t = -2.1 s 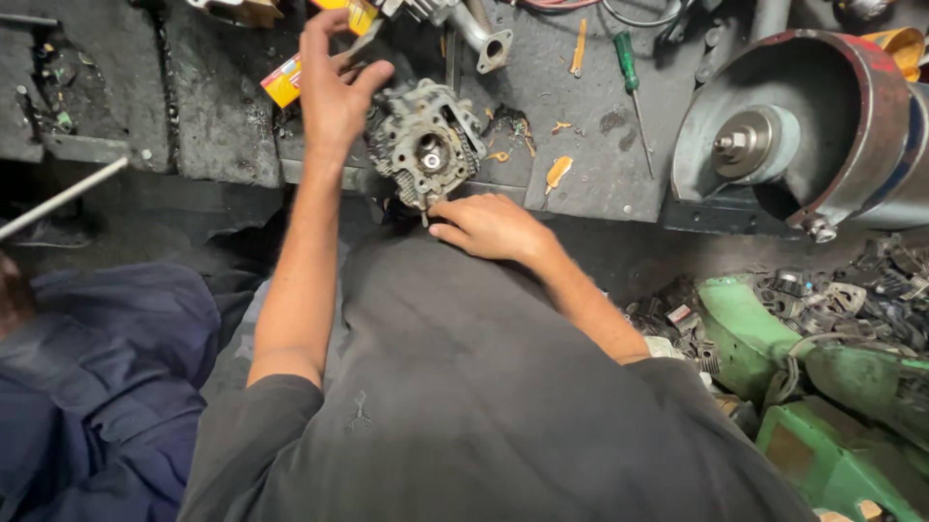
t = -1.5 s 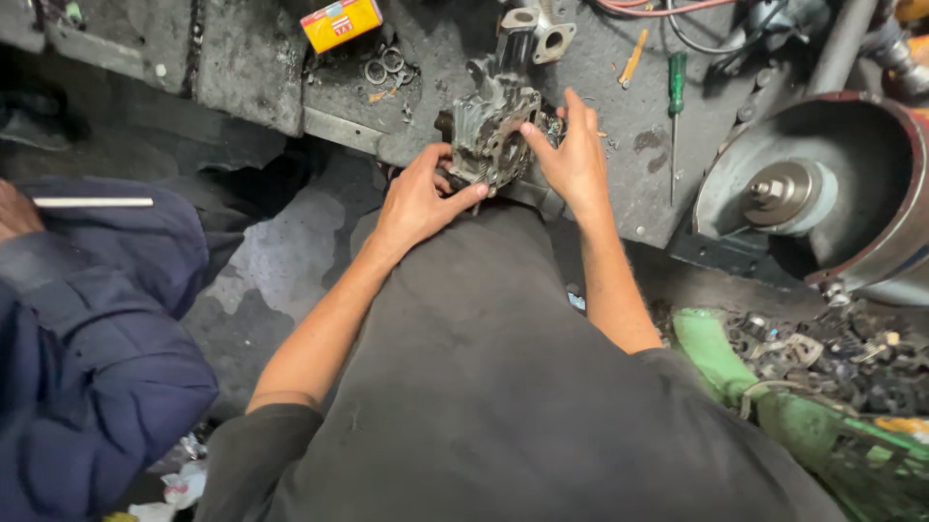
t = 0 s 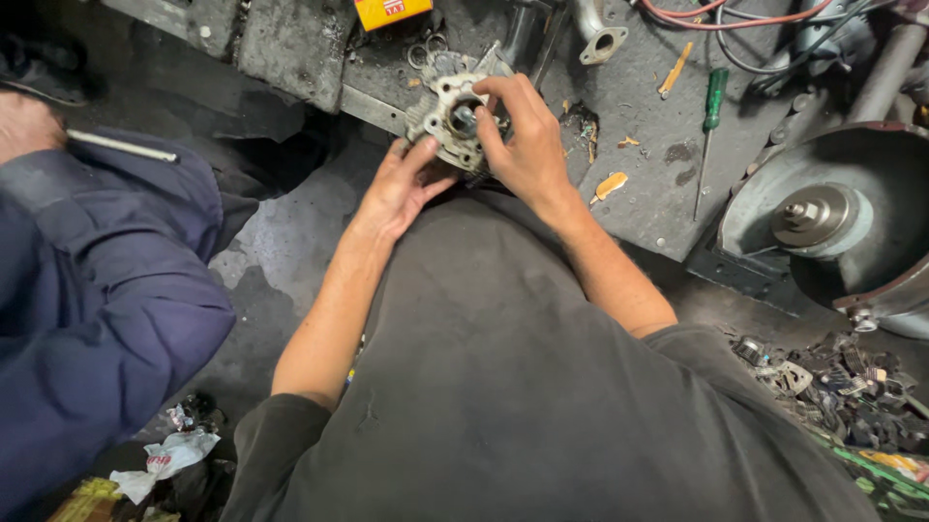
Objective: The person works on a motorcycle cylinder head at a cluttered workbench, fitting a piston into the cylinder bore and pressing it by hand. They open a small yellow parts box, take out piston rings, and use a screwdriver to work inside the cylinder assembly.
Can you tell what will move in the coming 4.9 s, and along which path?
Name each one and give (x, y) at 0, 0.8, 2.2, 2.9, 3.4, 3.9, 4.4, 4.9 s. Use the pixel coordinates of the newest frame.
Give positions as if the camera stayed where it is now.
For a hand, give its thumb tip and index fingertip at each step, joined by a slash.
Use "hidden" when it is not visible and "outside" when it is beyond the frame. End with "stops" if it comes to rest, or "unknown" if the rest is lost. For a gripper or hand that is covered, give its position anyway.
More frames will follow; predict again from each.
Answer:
grey motorcycle cylinder head with timing chain: (460, 116) (483, 123) (483, 118) (483, 115) (488, 113) (491, 114) (490, 111) (492, 125)
steel engine valve: (464, 113) (482, 138) (482, 133) (481, 131) (486, 128) (489, 128) (496, 119) (599, 95)
left hand: (431, 144)/(434, 129) (469, 174)/(453, 149) (469, 170)/(452, 147) (470, 167)/(452, 143) (474, 165)/(454, 143) (477, 164)/(458, 141) (474, 162)/(446, 126) (478, 172)/(441, 136)
right hand: (484, 113)/(485, 92) (496, 147)/(494, 129) (489, 142)/(491, 124) (488, 139)/(493, 121) (492, 135)/(496, 119) (494, 136)/(500, 118) (488, 124)/(501, 106) (587, 78)/(610, 67)

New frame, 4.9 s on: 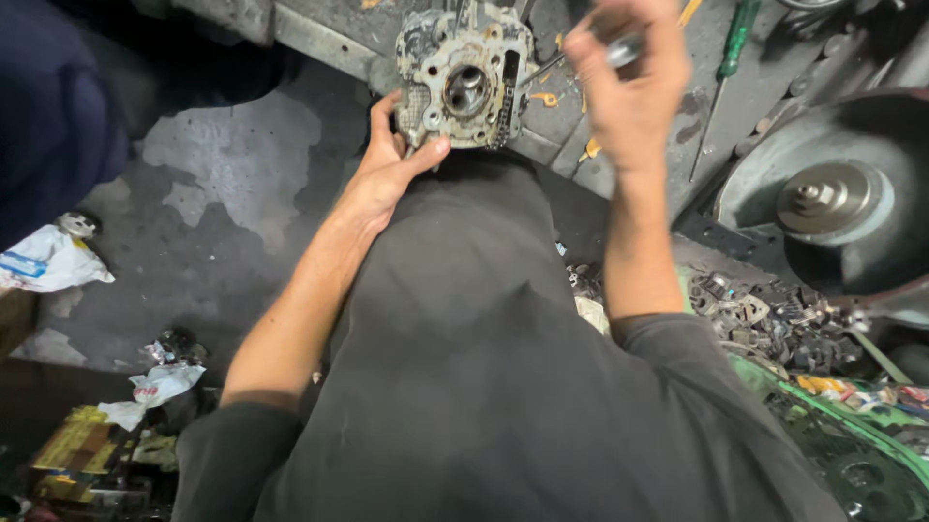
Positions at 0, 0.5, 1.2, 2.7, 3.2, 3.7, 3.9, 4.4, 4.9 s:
grey motorcycle cylinder head with timing chain: (463, 81) (450, 108) (458, 84) (457, 51) (455, 50) (460, 51) (455, 42) (463, 40) (466, 44)
steel engine valve: (588, 61) (475, 97) (470, 94) hidden hidden hidden hidden hidden hidden
left hand: (445, 143)/(404, 91) (441, 170)/(402, 111) (437, 145)/(408, 89) (432, 98)/(408, 44) (433, 92)/(411, 39) (438, 91)/(413, 37) (439, 92)/(412, 33) (445, 91)/(419, 32) (444, 104)/(424, 46)
right hand: (575, 39)/(603, 25) (469, 102)/(492, 93) (471, 125)/(468, 95) (461, 93)/(458, 63) (462, 91)/(458, 68) (463, 81)/(463, 63) (465, 79)/(465, 62) (471, 74)/(471, 61) (472, 88)/(474, 74)

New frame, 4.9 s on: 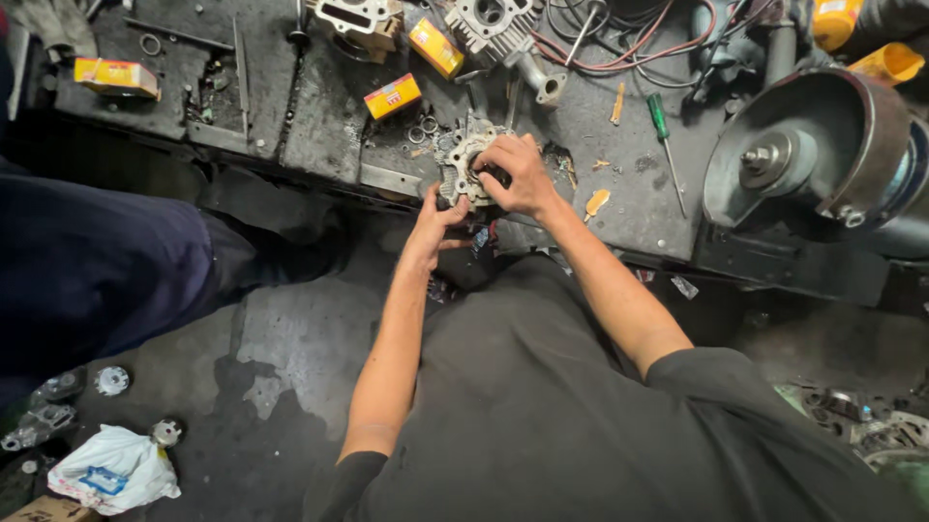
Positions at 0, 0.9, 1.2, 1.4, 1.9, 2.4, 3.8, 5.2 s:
grey motorcycle cylinder head with timing chain: (475, 161) (470, 166) (474, 167) (473, 167) (477, 167) (469, 172) (473, 168) (450, 158)
steel engine valve: hidden hidden hidden hidden (512, 101) hidden hidden (576, 158)
left hand: (467, 200)/(450, 182) (461, 201)/(445, 184) (464, 203)/(447, 185) (465, 203)/(449, 187) (466, 204)/(443, 188) (466, 201)/(446, 188) (460, 82)/(460, 74) (402, 206)/(392, 213)
right hand: (483, 179)/(482, 169) (479, 181)/(480, 171) (481, 183)/(480, 172) (480, 181)/(480, 172) (517, 90)/(513, 92) (463, 161)/(465, 122) (485, 245)/(492, 251) (576, 138)/(576, 119)

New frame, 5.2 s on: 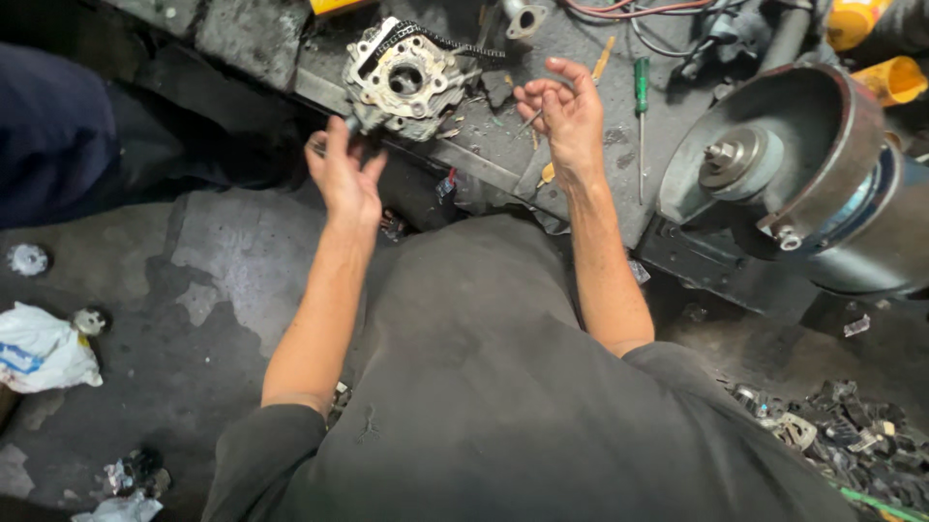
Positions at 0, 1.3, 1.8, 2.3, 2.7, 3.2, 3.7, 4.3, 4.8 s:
grey motorcycle cylinder head with timing chain: (404, 80) (420, 95) (420, 93) (418, 93) (419, 99) stops
steel engine valve: (540, 112) (437, 92) hidden hidden hidden hidden hidden hidden (456, 81)
left hand: (338, 125)/(327, 131) (416, 142)/(397, 120) (414, 143)/(394, 113) (412, 143)/(393, 114) (413, 142)/(393, 115) (413, 144)/(393, 117) (413, 142)/(394, 116) (410, 144)/(388, 109) (406, 145)/(395, 113)
right hand: (545, 88)/(550, 66) (442, 104)/(440, 87) (437, 129)/(437, 94) (430, 117)/(429, 99) (430, 115)/(430, 98) (431, 115)/(432, 100) (432, 114)/(432, 101) (431, 103)/(443, 91) (465, 61)/(480, 59)

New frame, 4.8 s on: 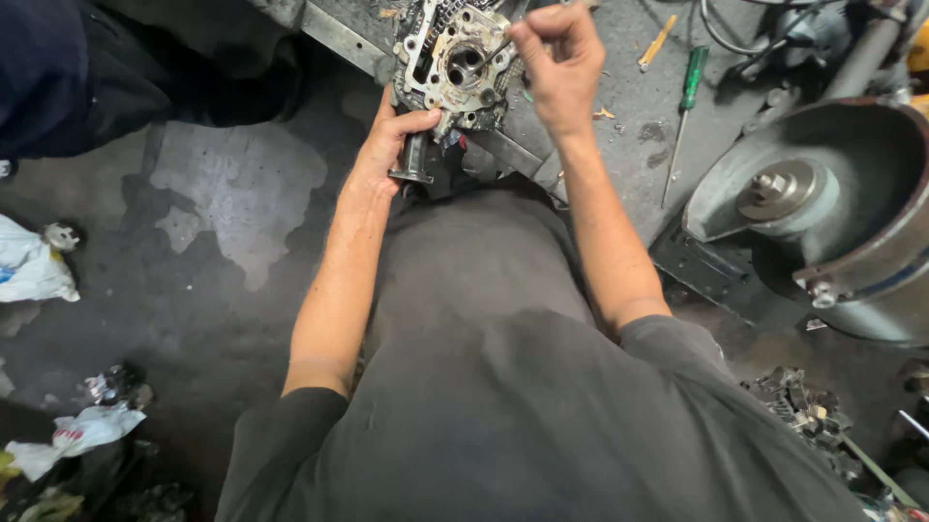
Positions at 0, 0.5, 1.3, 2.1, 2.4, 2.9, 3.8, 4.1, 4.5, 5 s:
grey motorcycle cylinder head with timing chain: (453, 64) (447, 86) (441, 98) (449, 65) stops
steel engine valve: (502, 49) (493, 67) (468, 67) (461, 64) (460, 69) hidden hidden hidden hidden hidden
left hand: (436, 116)/(426, 72) (429, 139)/(414, 87) (429, 149)/(415, 98) (436, 123)/(418, 79) (434, 118)/(417, 75) (435, 116)/(417, 75) (441, 114)/(414, 79) (441, 114)/(415, 79) stops
right hand: (517, 28)/(534, 28) (503, 59)/(525, 55) (458, 84)/(476, 67) (464, 90)/(463, 64) (463, 89)/(461, 71) (464, 89)/(463, 65) (464, 84)/(466, 66) stops

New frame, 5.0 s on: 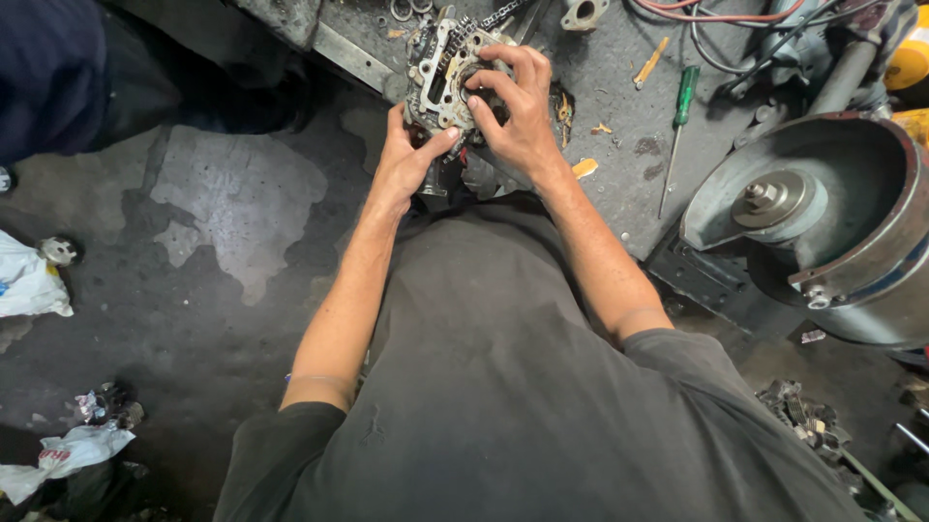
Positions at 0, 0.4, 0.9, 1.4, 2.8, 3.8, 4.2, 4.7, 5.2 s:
steel engine valve: hidden hidden hidden hidden hidden (483, 69) (484, 78) (627, 107) outside
right hand: (473, 103)/(476, 88) (472, 104)/(475, 89) (473, 103)/(475, 86) (477, 96)/(478, 85) outside (483, 69)/(500, 66) (483, 94)/(496, 83) (466, 93)/(481, 94) (872, 87)/(916, 110)

